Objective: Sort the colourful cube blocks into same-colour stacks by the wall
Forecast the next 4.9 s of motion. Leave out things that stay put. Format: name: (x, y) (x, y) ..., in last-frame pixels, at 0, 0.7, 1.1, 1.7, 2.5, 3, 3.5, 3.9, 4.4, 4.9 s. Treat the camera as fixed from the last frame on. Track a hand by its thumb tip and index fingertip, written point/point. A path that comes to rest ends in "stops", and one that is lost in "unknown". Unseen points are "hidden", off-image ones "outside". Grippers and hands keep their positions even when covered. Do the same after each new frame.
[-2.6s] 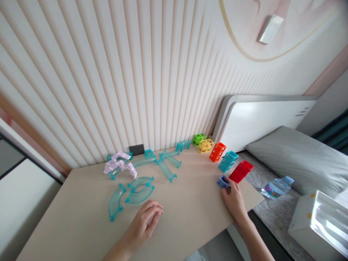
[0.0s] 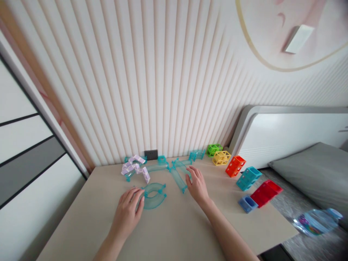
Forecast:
teal curved track piece: hidden (136, 191) (134, 195) (136, 196) (154, 211) (153, 210) (152, 208) (153, 205) (153, 201) (153, 200)
teal curved track piece: (154, 202) (154, 202) (153, 205) (159, 193) (170, 181) (155, 195) (152, 202) (152, 202) (152, 199) (153, 198)
left hand: (142, 198)/(145, 192) (140, 200)/(143, 193) (134, 199)/(134, 193) (130, 201)/(134, 195) (150, 215)/(156, 201) (151, 212)/(148, 187) (147, 212)/(148, 200) (151, 225)/(149, 203) (146, 210)/(146, 195) (146, 209)/(146, 195)
right hand: (188, 175)/(186, 170) (167, 203)/(161, 193) (165, 204)/(164, 202) (169, 196)/(168, 194) (177, 181)/(175, 182) (166, 188)/(164, 187) (158, 215)/(157, 192) (160, 205)/(157, 194) (160, 206)/(157, 193) (160, 201)/(157, 191)

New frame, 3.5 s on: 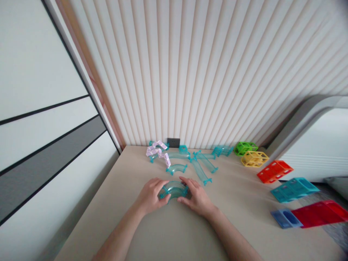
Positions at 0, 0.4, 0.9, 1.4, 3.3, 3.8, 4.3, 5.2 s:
teal curved track piece: (174, 192) (174, 189) (174, 186) (174, 185) (175, 183) (175, 183) (176, 182) (173, 184)
left hand: (168, 194)/(170, 184) (171, 206)/(170, 186) (167, 191)/(167, 178) (167, 190)/(168, 179) unknown
right hand: (179, 199)/(179, 178) (181, 191)/(178, 181) (180, 191)/(178, 179) (181, 188)/(179, 178) (179, 190)/(183, 179) (180, 190)/(183, 180) (179, 189)/(183, 176) (177, 163)/(175, 160)

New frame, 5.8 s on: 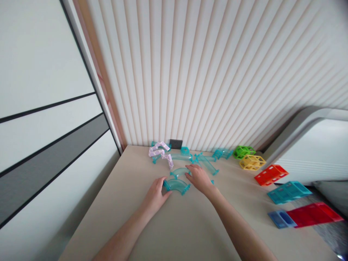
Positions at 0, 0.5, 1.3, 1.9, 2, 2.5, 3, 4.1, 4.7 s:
teal curved track piece: (181, 171) (178, 178) (178, 180) stops
right hand: (187, 172)/(185, 167) (183, 184)/(182, 178) (184, 188)/(188, 174) (183, 190)/(190, 172) (183, 190)/(190, 172) (212, 168)/(212, 162) (218, 162)/(220, 160) (219, 158)/(219, 161) (211, 156)/(212, 155)

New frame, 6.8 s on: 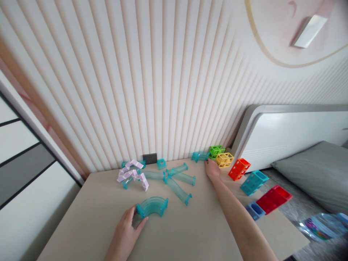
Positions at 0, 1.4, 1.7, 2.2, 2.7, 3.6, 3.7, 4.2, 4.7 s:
teal curved track piece: (152, 207) (162, 217) (167, 215) (196, 174) (204, 164) stops
teal curved track piece: (152, 206) (162, 215) (167, 213) (196, 172) (204, 163) stops
teal curved track piece: (152, 204) (162, 213) (167, 210) (196, 171) (204, 162) stops
left hand: (144, 215)/(138, 209) (153, 223)/(147, 217) (159, 221)/(153, 215) (188, 180)/(184, 174) (198, 168)/(195, 163) (200, 170)/(196, 166) stops
right hand: (204, 163)/(207, 162) (174, 226)/(177, 198) (180, 222)/(183, 198) (204, 180)/(209, 167) (209, 170)/(212, 162) stops

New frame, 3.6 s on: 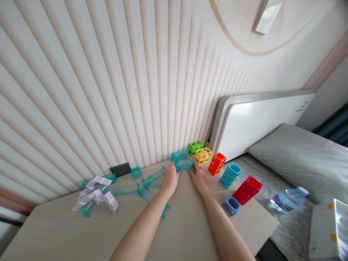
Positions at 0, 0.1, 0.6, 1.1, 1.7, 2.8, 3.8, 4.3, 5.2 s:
teal wavy slope track piece: (165, 210) (165, 210) (165, 210) (165, 210) (165, 210) (165, 210) (148, 201) (149, 205) (144, 243)
left hand: (179, 172)/(175, 167) (179, 172)/(175, 167) (179, 172)/(176, 168) (178, 174)/(174, 166) (90, 235)/(96, 223) (99, 235)/(105, 231) (101, 237)/(108, 232) (104, 240)/(112, 233) (129, 250)/(129, 222)
right hand: (190, 170)/(192, 161) (190, 170)/(192, 162) (190, 170)/(193, 161) (190, 171)/(193, 161) (174, 190)/(170, 184) (152, 205)/(149, 193) (155, 203)/(153, 198) (154, 204)/(155, 214) (142, 230)/(153, 237)

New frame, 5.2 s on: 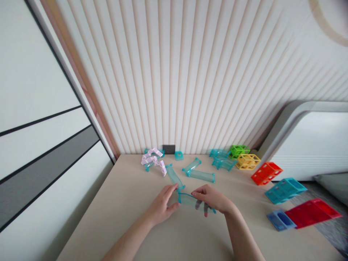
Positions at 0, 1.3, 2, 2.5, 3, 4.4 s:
teal wavy slope track piece: (193, 202) (172, 188) (163, 196) (157, 199) (155, 197) (164, 199)
teal wavy slope track piece: (175, 177) (175, 177) (178, 184) (180, 180) (177, 181) (170, 190)
left hand: (178, 203)/(179, 185) (166, 190)/(166, 181) (157, 181)/(158, 177) (156, 180)/(160, 179) (158, 181)/(158, 177) (158, 182)/(160, 174)
right hand: (190, 193)/(195, 204) (175, 195)/(172, 185) (178, 193)/(177, 185) (186, 187)/(183, 179) (187, 181)/(181, 179) (174, 194)/(171, 189)

